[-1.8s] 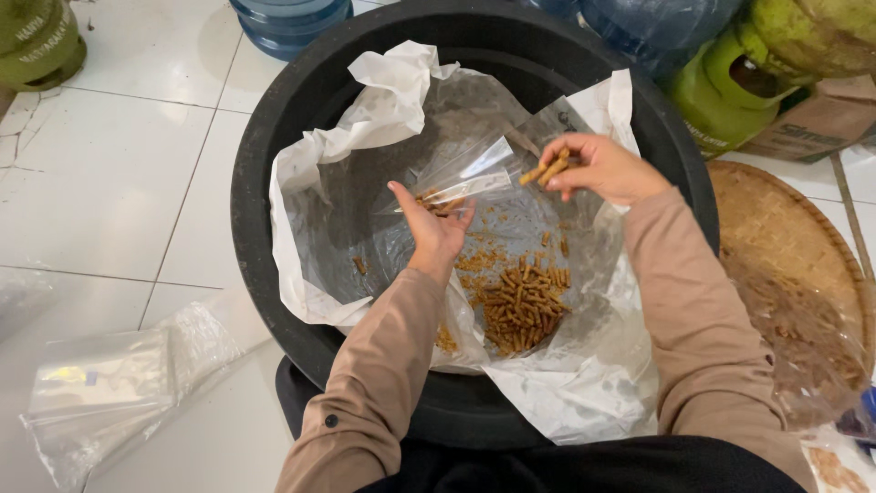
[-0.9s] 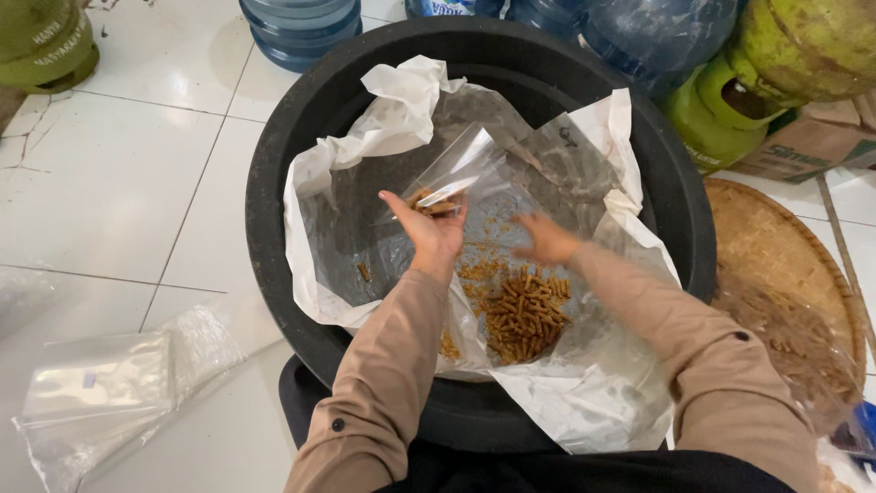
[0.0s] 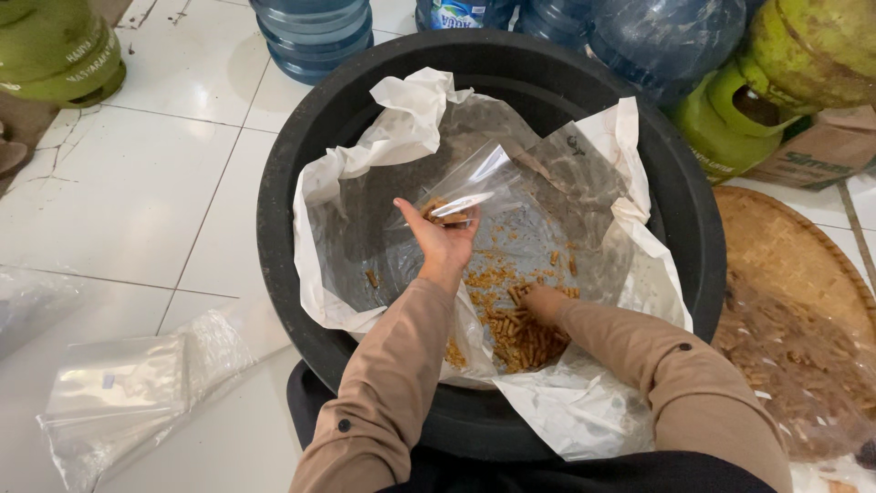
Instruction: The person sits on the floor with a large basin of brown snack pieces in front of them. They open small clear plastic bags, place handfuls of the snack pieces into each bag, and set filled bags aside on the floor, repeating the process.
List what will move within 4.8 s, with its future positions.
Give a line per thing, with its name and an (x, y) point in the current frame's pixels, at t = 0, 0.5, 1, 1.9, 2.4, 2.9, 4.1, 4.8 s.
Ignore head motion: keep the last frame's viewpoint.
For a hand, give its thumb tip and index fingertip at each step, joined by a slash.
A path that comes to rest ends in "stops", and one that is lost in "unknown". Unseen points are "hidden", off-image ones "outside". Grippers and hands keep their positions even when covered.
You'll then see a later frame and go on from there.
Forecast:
handful of brown snack sticks: hidden (566, 160) (479, 189) hidden hidden hidden hidden hidden
handful of brown snack sticks: hidden hidden hidden hidden (557, 244) (538, 168) hidden hidden
left hand: (395, 203)/(442, 193) (399, 204)/(445, 195) (392, 211)/(436, 190) (417, 182)/(427, 174) (423, 190)/(437, 183) (439, 198)/(453, 194) (429, 192)/(436, 190) (424, 199)/(439, 187)
right hand: (535, 323)/(520, 307) (561, 162)/(564, 151) (524, 175)/(508, 150) (539, 352)/(538, 305) (548, 256)/(548, 254) (522, 190)/(521, 167) (541, 347)/(522, 323) (560, 184)/(560, 173)

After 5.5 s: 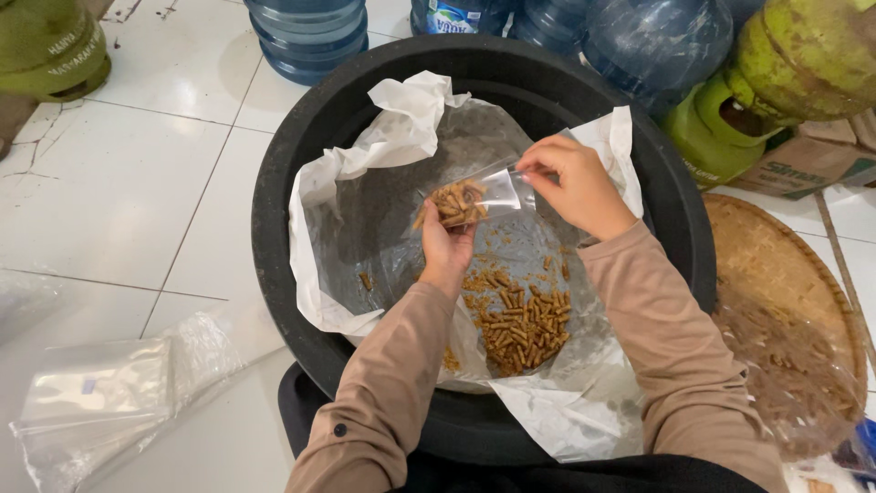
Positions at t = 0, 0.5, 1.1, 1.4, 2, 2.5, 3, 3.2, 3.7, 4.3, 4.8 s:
small clear plastic bag: (472, 200) (455, 197) (462, 200) (458, 201) (474, 194) (548, 248) (834, 276) (792, 313) hidden hidden hidden
left hand: (427, 204)/(443, 194) (427, 193)/(429, 187) (431, 197)/(435, 192) (424, 197)/(430, 191) (426, 202)/(444, 189) (502, 227)/(535, 236) (442, 289)/(431, 254) (437, 289)/(425, 255) (440, 285)/(426, 255) (500, 290)/(504, 242) (174, 352)/(104, 344)
right hand: (526, 177)/(521, 168) (510, 275)/(507, 261) (489, 298)/(480, 288) (492, 270)/(491, 260) (553, 167)/(556, 155) (577, 288)/(569, 235) (824, 299)/(855, 268) (790, 300)/(817, 281) (753, 301)/(772, 292) (586, 244)/(567, 209) (541, 273)/(538, 250)

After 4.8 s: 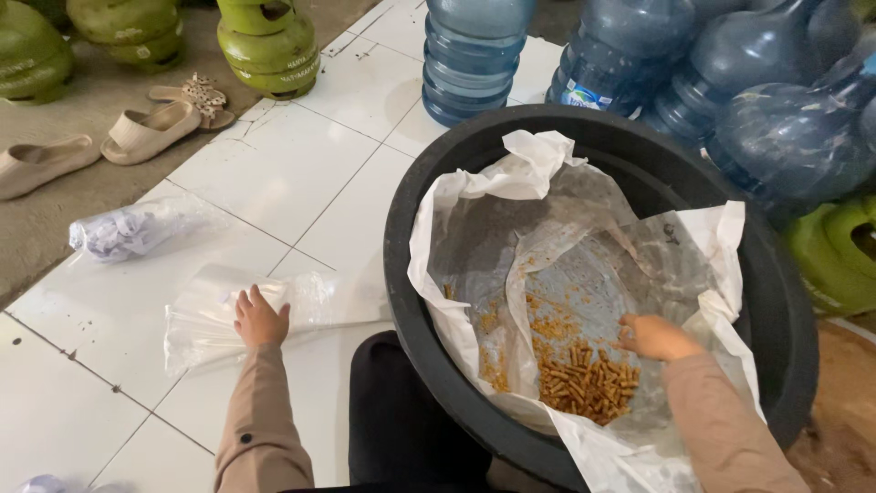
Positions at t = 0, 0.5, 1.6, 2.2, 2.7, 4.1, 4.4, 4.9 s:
small clear plastic bag: hidden hidden (624, 234) (597, 292) (592, 276) (678, 277) (590, 263) (590, 272)
left hand: (290, 297)/(250, 273) (266, 309)/(261, 306) (609, 251)/(616, 246) (597, 306)/(616, 294) (547, 229)/(541, 248) (641, 352)/(656, 303) (594, 263)/(560, 241) (607, 268)/(579, 230)
right hand: (618, 344)/(620, 321) (617, 346)/(619, 324) (677, 295)/(642, 298) (586, 330)/(600, 328) (636, 280)/(654, 271) (667, 265)/(688, 243) (600, 288)/(606, 254) (586, 297)/(596, 258)

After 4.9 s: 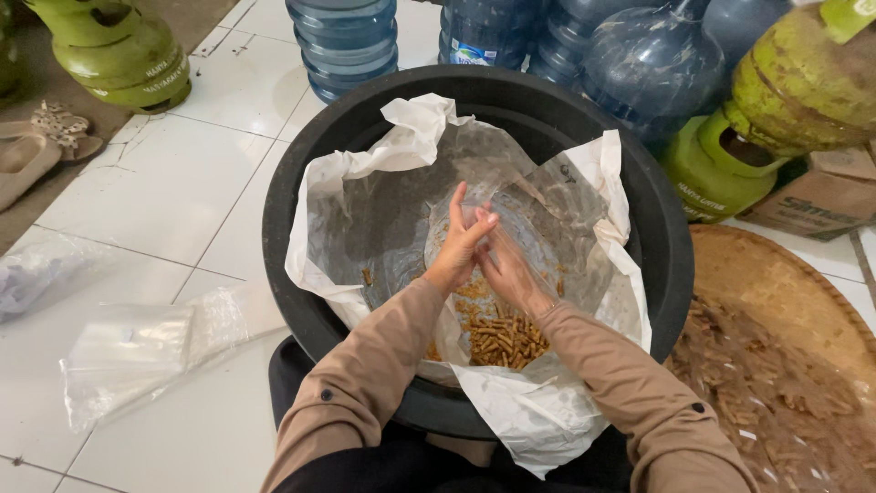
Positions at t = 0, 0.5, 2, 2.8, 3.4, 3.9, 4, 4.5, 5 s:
small clear plastic bag: (479, 226) (427, 205) (443, 220) (453, 226) (455, 227) (472, 250) (471, 249) (477, 242) (469, 225)
handful of brown snack sticks: hidden hidden hidden hidden (542, 282) (523, 243) (521, 248) (449, 262) (454, 237)
left hand: (491, 218)/(467, 187) (382, 172)/(360, 167) (390, 194)/(400, 196) (404, 198)/(413, 206) (399, 205)/(412, 219) (420, 219)/(414, 254) (424, 222)/(421, 254) (423, 221)/(443, 235) (411, 209)/(439, 220)
right hand: (479, 251)/(480, 212) (495, 242)/(489, 223) (512, 335)/(535, 296) (511, 327)/(508, 296) (520, 273)/(520, 270) (519, 241)/(513, 240) (516, 243)/(508, 244) (521, 235)/(520, 224) (547, 274)/(552, 257)

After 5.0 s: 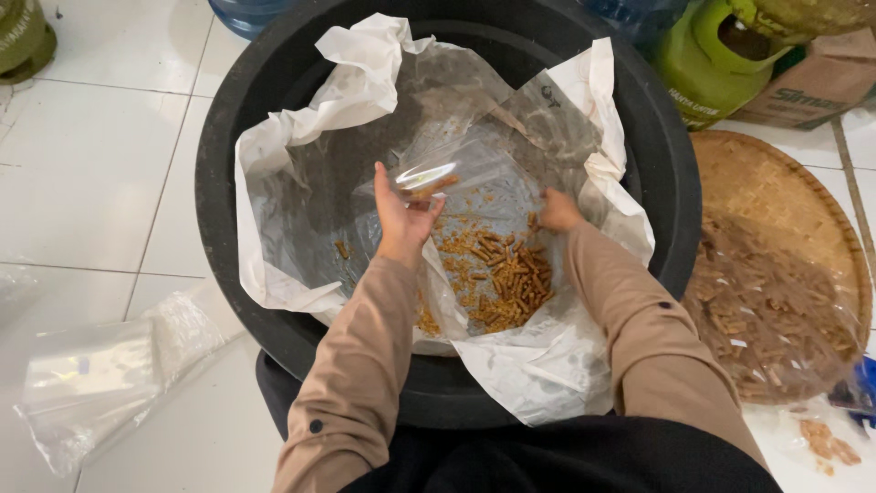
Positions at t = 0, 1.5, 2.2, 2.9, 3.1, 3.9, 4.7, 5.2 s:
handful of brown snack sticks: hidden hidden (488, 221) (514, 159) (461, 171) (455, 167) stops
left hand: (375, 165)/(409, 169) (387, 163)/(418, 166) (383, 167)/(414, 169) (395, 173)/(427, 173) (379, 172)/(407, 172) (372, 167)/(402, 165) (374, 168)/(407, 166) (369, 169)/(397, 167)
right hand: (533, 210)/(536, 190) (482, 261)/(479, 236) (483, 229)/(484, 226) (507, 174)/(491, 145) (543, 123)/(536, 110) (481, 252)/(475, 244) (480, 315)/(472, 316) (481, 290)/(472, 285)

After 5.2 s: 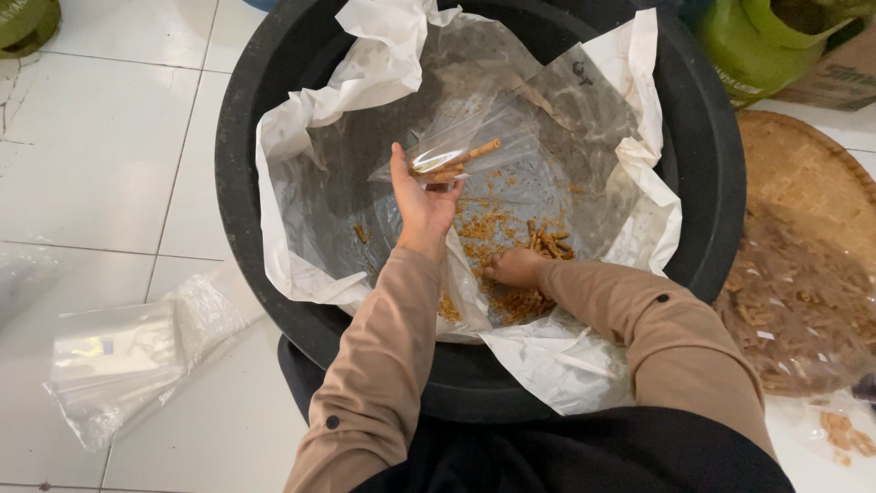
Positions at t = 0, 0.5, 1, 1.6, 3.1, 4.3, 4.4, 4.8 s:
small clear plastic bag: (456, 153) (453, 161) (446, 145) (453, 148) (454, 154) (456, 137) stops
handful of brown snack sticks: (476, 152) (465, 171) hidden hidden hidden hidden hidden hidden
left hand: (393, 150)/(419, 148) (398, 155)/(398, 177) (381, 149)/(408, 148) (391, 148)/(418, 148) (396, 145)/(405, 166) (384, 146)/(424, 138) stops
right hand: (501, 274)/(491, 269) (543, 123)/(542, 119) (503, 319)/(485, 295) (501, 285)/(497, 279) (538, 170)/(536, 163) (527, 242)/(530, 228) (523, 262)/(532, 233) (539, 268)/(523, 249)

